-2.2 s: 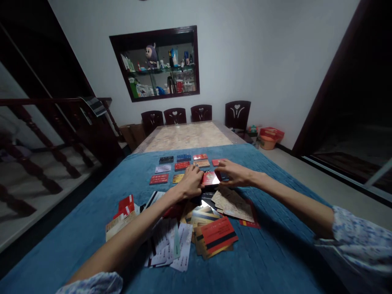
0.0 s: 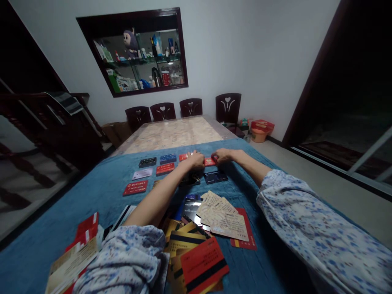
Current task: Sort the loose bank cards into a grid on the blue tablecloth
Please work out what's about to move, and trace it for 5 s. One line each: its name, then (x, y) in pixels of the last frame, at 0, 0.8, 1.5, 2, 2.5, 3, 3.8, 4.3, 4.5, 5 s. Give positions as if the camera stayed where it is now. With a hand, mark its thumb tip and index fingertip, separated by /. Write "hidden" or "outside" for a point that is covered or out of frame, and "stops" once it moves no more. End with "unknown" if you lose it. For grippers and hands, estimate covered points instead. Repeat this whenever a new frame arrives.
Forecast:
beige printed card: (230, 226) (230, 226) (230, 226) (230, 226) (225, 224) (225, 224) (227, 223) (225, 209) stops
left hand: (200, 167)/(202, 166) (202, 169)/(203, 165) (202, 181)/(203, 178) (208, 202)/(209, 200) (214, 222)/(213, 226) (213, 226)/(212, 231) (211, 218)/(216, 221) (209, 209)/(216, 211) (208, 213)/(221, 201) (208, 213)/(220, 202)
right hand: (219, 165)/(212, 162) (219, 165)/(211, 159) (227, 173)/(219, 171) (231, 191)/(226, 193) (235, 226)/(230, 218) (235, 239)/(231, 225) (238, 219)/(235, 222) (239, 208)/(231, 206) (237, 206)/(230, 204) (236, 208)/(228, 198)

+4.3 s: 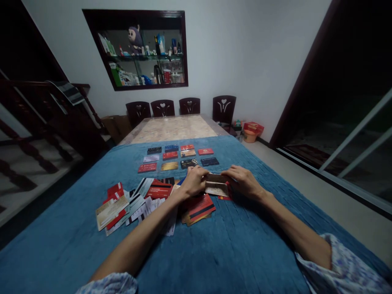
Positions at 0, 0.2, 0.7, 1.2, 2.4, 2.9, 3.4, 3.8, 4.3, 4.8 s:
beige printed card: (216, 178) (215, 179) (216, 178) (216, 177) (215, 177) (214, 176) (214, 176) (215, 177) (211, 171) (208, 159)
left hand: (205, 179)/(209, 181) (204, 181)/(213, 175) (204, 182)/(212, 175) (205, 181)/(210, 176) (204, 180)/(209, 175) (203, 181)/(208, 174) (204, 182)/(208, 173) (206, 184)/(208, 176) (203, 179)/(204, 171) (199, 166)/(200, 163)
right hand: (225, 177)/(220, 178) (224, 177)/(219, 177) (223, 178)/(218, 173) (224, 181)/(218, 172) (225, 182)/(216, 171) (225, 180)/(217, 169) (223, 181)/(216, 170) (224, 182)/(217, 172) (220, 177)/(214, 167) (217, 164)/(213, 160)

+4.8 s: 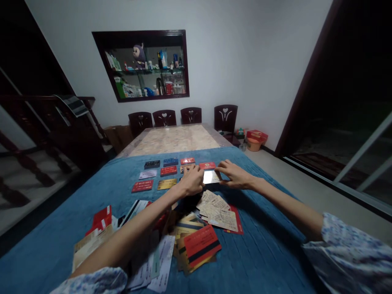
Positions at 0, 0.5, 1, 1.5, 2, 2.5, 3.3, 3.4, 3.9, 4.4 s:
beige printed card: (211, 176) (206, 165) (203, 157) stops
left hand: (201, 185)/(202, 181) (198, 171)/(199, 170) (197, 163)/(197, 161) (197, 162)/(198, 161) (198, 163)/(199, 162) (198, 163)/(199, 163) (194, 160)/(198, 160) (195, 161)/(199, 161) (196, 173)/(200, 173) (205, 193)/(209, 193)
right hand: (221, 182)/(217, 177) (217, 169)/(214, 167) (211, 162)/(210, 160) (211, 159)/(209, 157) (212, 161)/(209, 160) (212, 161)/(209, 160) (215, 158)/(211, 158) (215, 160)/(212, 160) (219, 171)/(217, 172) (224, 191)/(221, 193)

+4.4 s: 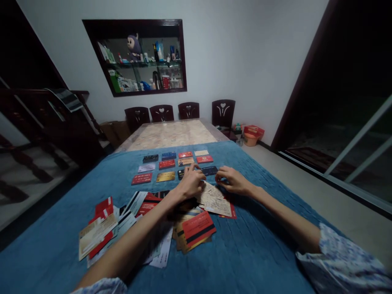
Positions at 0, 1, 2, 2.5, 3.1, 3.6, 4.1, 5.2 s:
beige printed card: (218, 205) (216, 203) (215, 200) (216, 191) stops
left hand: (202, 184)/(206, 184) (208, 205)/(207, 208) (206, 201)/(209, 203) (207, 196)/(216, 189) (204, 195)/(214, 188) (203, 194)/(210, 186) (204, 192)/(210, 186) (205, 199)/(208, 188)
right hand: (219, 181)/(216, 184) (221, 217)/(219, 205) (226, 199)/(223, 202) (224, 194)/(221, 194) (224, 192)/(217, 186) (223, 194)/(217, 184) (224, 196)/(217, 182) (223, 198)/(216, 184)

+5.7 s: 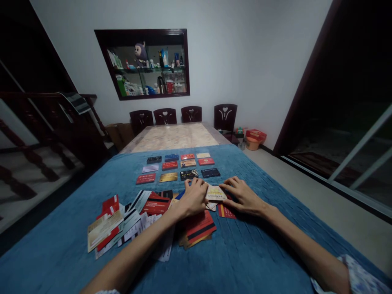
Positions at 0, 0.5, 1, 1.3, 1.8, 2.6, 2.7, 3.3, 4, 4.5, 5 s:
beige printed card: (215, 193) (213, 187) (211, 172) (209, 164) (207, 155) stops
left hand: (205, 201)/(209, 192) (204, 195)/(205, 190) (201, 181)/(202, 177) (200, 171)/(200, 169) (199, 160)/(200, 160) (198, 157)/(199, 157) (198, 157)/(199, 157) (197, 158)/(199, 159) (198, 157)/(199, 158) (197, 155)/(199, 155) (192, 163)/(196, 164)
right hand: (222, 200)/(216, 188) (222, 194)/(216, 183) (218, 179)/(213, 173) (216, 170)/(213, 165) (213, 160)/(213, 158) (210, 157)/(210, 155) (210, 157)/(209, 156) (211, 157)/(209, 157) (211, 157)/(209, 157) (212, 152)/(210, 152) (211, 160)/(209, 162)

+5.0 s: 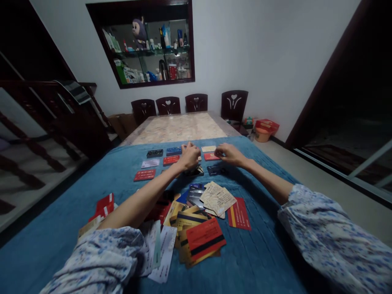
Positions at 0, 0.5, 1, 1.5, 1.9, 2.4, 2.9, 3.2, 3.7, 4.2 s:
red card with black stripe: (205, 239) (205, 239) (205, 239) (205, 239) (205, 239) (203, 234) (201, 225) (201, 221) (201, 217) (199, 212)
left hand: (196, 158)/(200, 159) (189, 176)/(195, 177) (190, 192)/(197, 193) (191, 212)/(196, 215) (189, 228)/(194, 228) (192, 264)/(200, 246) (190, 249)/(197, 231) (190, 244)/(195, 232) (187, 235)/(193, 229) (181, 219)/(192, 213)
right hand: (218, 155)/(216, 157) (214, 172)/(212, 175) (208, 189)/(206, 190) (208, 210)/(206, 210) (212, 231)/(206, 224) (220, 255)/(209, 232) (212, 242)/(205, 222) (211, 240)/(207, 224) (214, 227)/(206, 221) (211, 214)/(206, 212)

